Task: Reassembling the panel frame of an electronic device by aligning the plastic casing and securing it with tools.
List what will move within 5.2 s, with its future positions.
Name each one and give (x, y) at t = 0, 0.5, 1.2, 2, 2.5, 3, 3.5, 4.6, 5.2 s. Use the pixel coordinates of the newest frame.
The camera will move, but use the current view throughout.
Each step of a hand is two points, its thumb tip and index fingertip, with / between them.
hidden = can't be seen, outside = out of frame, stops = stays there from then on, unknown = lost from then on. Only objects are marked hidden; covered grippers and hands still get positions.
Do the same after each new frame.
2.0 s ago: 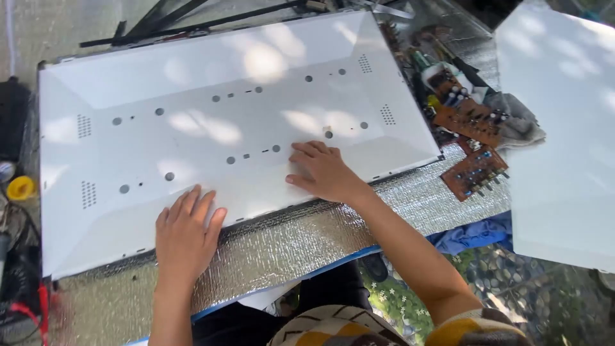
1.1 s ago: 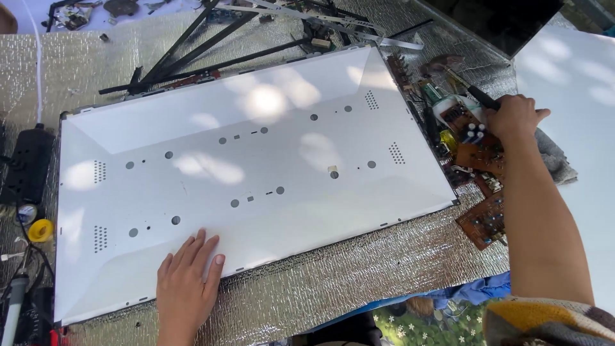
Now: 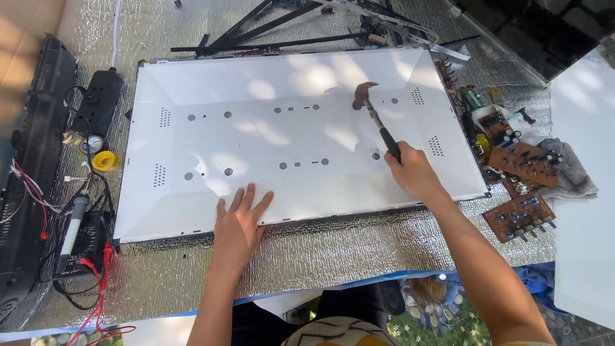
claw hammer with black grip: (379, 125) (372, 121) (350, 125) (502, 102) (495, 111) stops
black-handled screwdriver: hidden hidden hidden hidden hidden hidden (448, 90) (398, 134) (465, 91)
left hand: (261, 227)/(272, 195) (260, 228)/(271, 197) (258, 228)/(270, 195) (261, 229)/(271, 194) (256, 231)/(274, 191) (264, 231)/(273, 194) (261, 231)/(272, 196) (268, 232)/(272, 196) (290, 230)/(275, 195)
right hand: (391, 154)/(393, 158) (387, 154)/(389, 157) (365, 158)/(367, 159) (500, 105)/(493, 114) (507, 103)/(504, 104) (479, 137)/(482, 143) (465, 99)/(474, 89) (410, 126)/(407, 122) (475, 95)/(483, 89)

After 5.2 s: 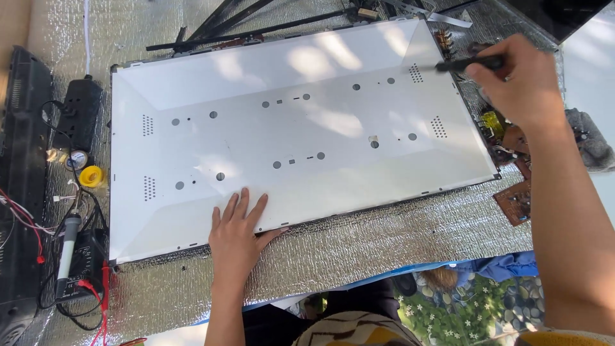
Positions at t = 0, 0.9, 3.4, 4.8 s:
black-handled screwdriver: (461, 64) hidden (461, 104) (461, 104)
white perforated reflector sheet: (288, 133) (287, 131) hidden (277, 142)
black TV back casing with grey metal tray: hidden (288, 139) (271, 39) hidden
left hand: (284, 230)/(264, 196) (266, 222)/(258, 194) (205, 75)/(219, 78) (251, 247)/(247, 230)
right hand: (473, 68)/(482, 60) (492, 97)/(486, 108) outside/(462, 9) (375, 227)/(379, 211)

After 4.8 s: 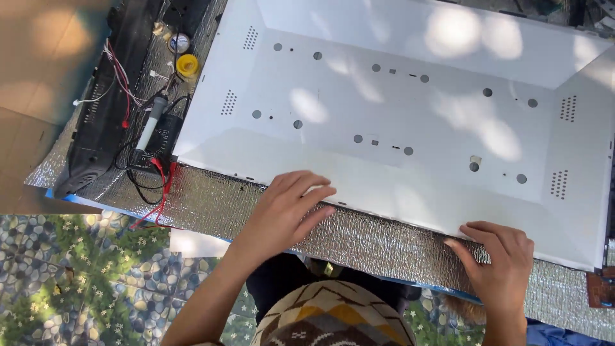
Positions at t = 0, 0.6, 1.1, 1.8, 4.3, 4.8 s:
white perforated reflector sheet: (392, 111) (391, 108) (391, 108) (391, 108) (303, 50) (302, 55)
left hand: (332, 210)/(333, 192) (356, 209)/(353, 178) (361, 210)/(357, 182) (355, 209)/(349, 189) (258, 144)/(225, 105) (388, 20)/(368, 20)
right hand: (449, 243)/(463, 230) (468, 218)/(487, 196) (493, 204)/(522, 196) (487, 232)/(517, 205) unknown

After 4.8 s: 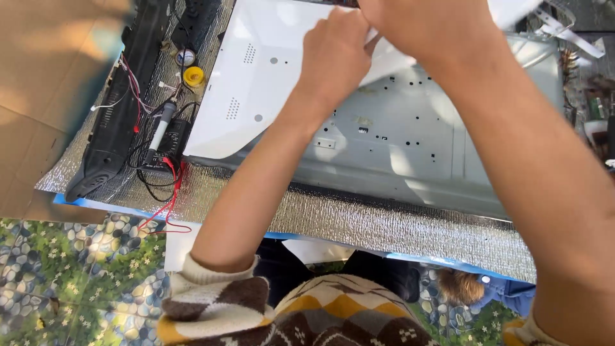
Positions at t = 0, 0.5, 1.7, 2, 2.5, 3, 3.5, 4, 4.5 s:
white perforated reflector sheet: (298, 62) hidden (174, 62) (176, 61) (191, 50) (192, 51) (194, 53) stops

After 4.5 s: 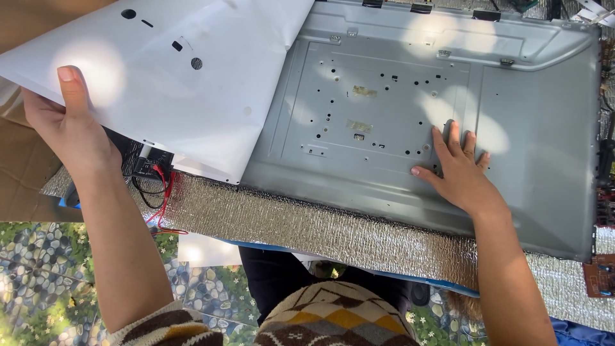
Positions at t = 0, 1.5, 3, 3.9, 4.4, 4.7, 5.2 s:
white perforated reflector sheet: (175, 60) (371, 115) (368, 113) (365, 113) stops
left hand: (65, 68)/(44, 47) (398, 210)/(388, 187) (278, 197)/(270, 181) (276, 196)/(272, 187) (274, 196)/(272, 187) (270, 199)/(271, 186) (269, 200)/(271, 188)
right hand: (416, 167)/(435, 130) (404, 242)/(403, 218) (425, 212)/(410, 198) (406, 221)/(402, 212) stops

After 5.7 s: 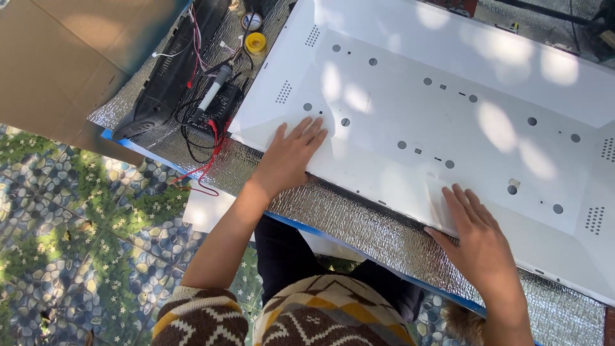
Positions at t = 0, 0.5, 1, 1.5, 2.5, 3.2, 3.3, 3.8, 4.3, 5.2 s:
left hand: (302, 172)/(324, 130) (302, 171)/(323, 135) (303, 173)/(323, 136) (302, 174)/(323, 136) (299, 167)/(322, 138) (299, 168)/(322, 140) (299, 169)/(322, 140) (298, 169)/(323, 140) (302, 173)/(323, 141) (331, 147)/(322, 120)
right hand: (432, 235)/(445, 193) (451, 234)/(438, 196) (452, 232)/(439, 196) (448, 235)/(437, 195) (450, 233)/(436, 196) (454, 238)/(438, 197) (451, 239)/(436, 197) (451, 240)/(435, 197) (448, 238)/(436, 199) (431, 237)/(435, 199)

